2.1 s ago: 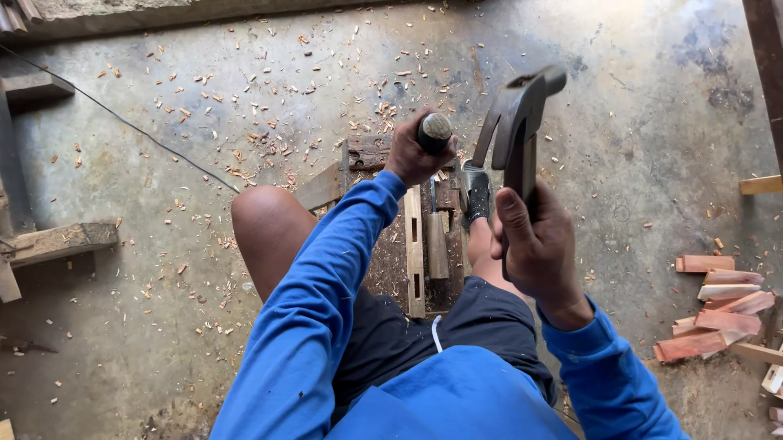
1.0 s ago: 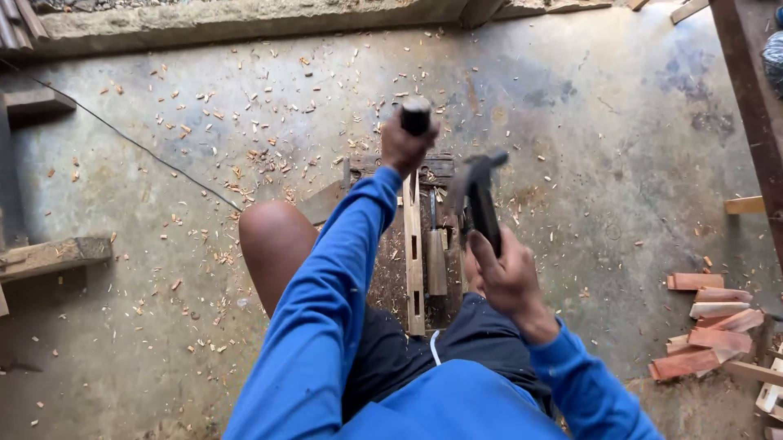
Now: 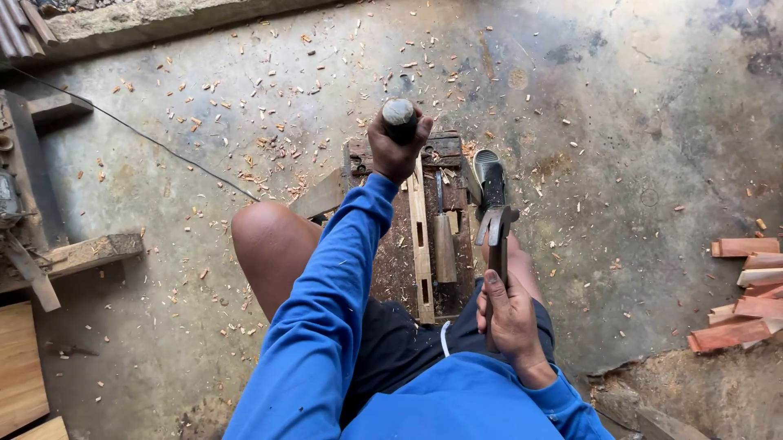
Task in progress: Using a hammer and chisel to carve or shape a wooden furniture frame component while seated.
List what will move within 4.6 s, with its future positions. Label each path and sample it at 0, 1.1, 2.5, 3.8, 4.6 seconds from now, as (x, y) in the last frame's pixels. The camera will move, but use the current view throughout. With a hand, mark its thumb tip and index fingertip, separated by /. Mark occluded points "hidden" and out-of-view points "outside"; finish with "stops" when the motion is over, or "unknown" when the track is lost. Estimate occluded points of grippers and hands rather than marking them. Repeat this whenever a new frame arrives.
claw hammer: (497, 254) (484, 206) (515, 202) (497, 199) (495, 194)
black-handled chisel: (400, 128) (412, 156) (396, 122) (410, 150) (385, 152)
left hand: (429, 120)/(419, 114) (439, 147)/(429, 141) (425, 112)/(412, 103) (436, 144)/(426, 134) (414, 146)/(406, 137)
right hand: (494, 274)/(484, 291) (477, 231)/(469, 237) (501, 238)/(499, 248) (488, 235)/(483, 242) (486, 233)/(481, 233)

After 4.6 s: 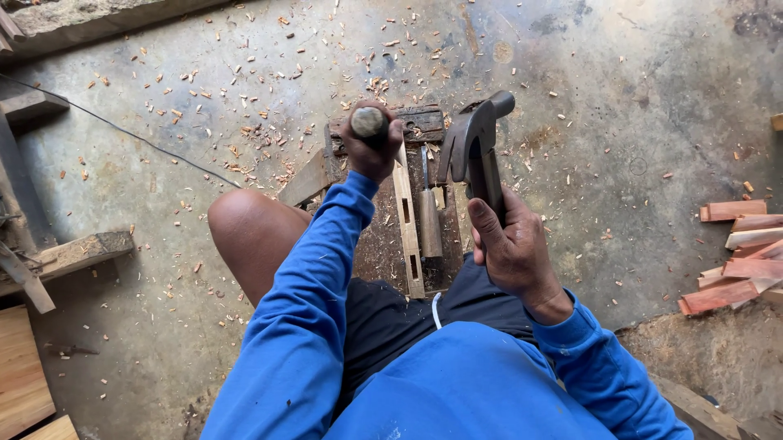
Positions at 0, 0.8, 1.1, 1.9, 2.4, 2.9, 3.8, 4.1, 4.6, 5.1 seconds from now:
claw hammer: (482, 165) (477, 140) (506, 108) (479, 127) (491, 181) (495, 195) (502, 135) (460, 159) (523, 252) (512, 263)
black-handled chisel: (371, 130) (388, 130) (386, 115) (395, 132) (393, 101) (383, 116) (403, 126) (381, 96) (379, 189) (382, 189)
left hand: (400, 122)/(391, 113) (421, 120)/(409, 110) (425, 112)/(408, 100) (432, 130)/(417, 107) (417, 99)/(406, 89) (407, 118)/(398, 110) (435, 129)/(418, 112) (399, 90)/(389, 85) (386, 168)/(352, 169) (391, 167)/(353, 163)
right hand: (474, 204)/(470, 205) (470, 188)/(466, 186) (467, 164)/(490, 135) (447, 170)/(465, 156) (480, 213)/(483, 218) (490, 223)/(485, 234) (462, 171)/(477, 168) (453, 188)/(471, 193) (515, 261)/(514, 282) (506, 274)/(503, 295)

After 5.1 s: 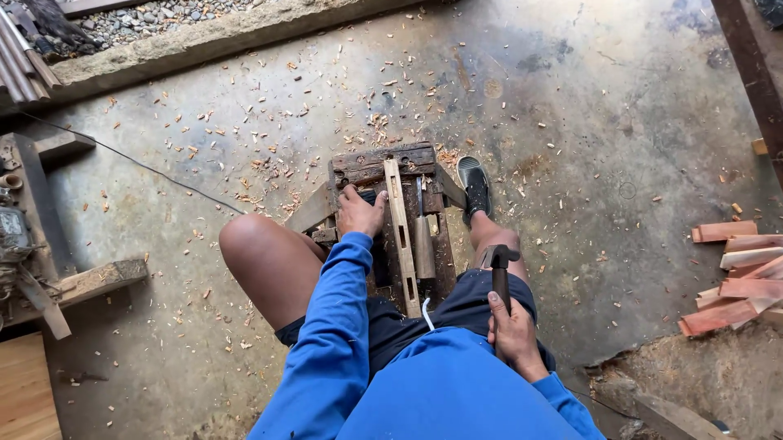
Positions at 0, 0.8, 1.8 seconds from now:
claw hammer: (499, 284) (504, 283) (466, 185)
narrow chisel with wooden handle: (422, 232) (437, 232) (380, 136)
left hand: (384, 193)/(350, 189) (446, 250)/(451, 245) (409, 147)/(400, 144)
right hand: (493, 294)/(492, 314) (499, 290)/(498, 310) (462, 196)/(464, 217)

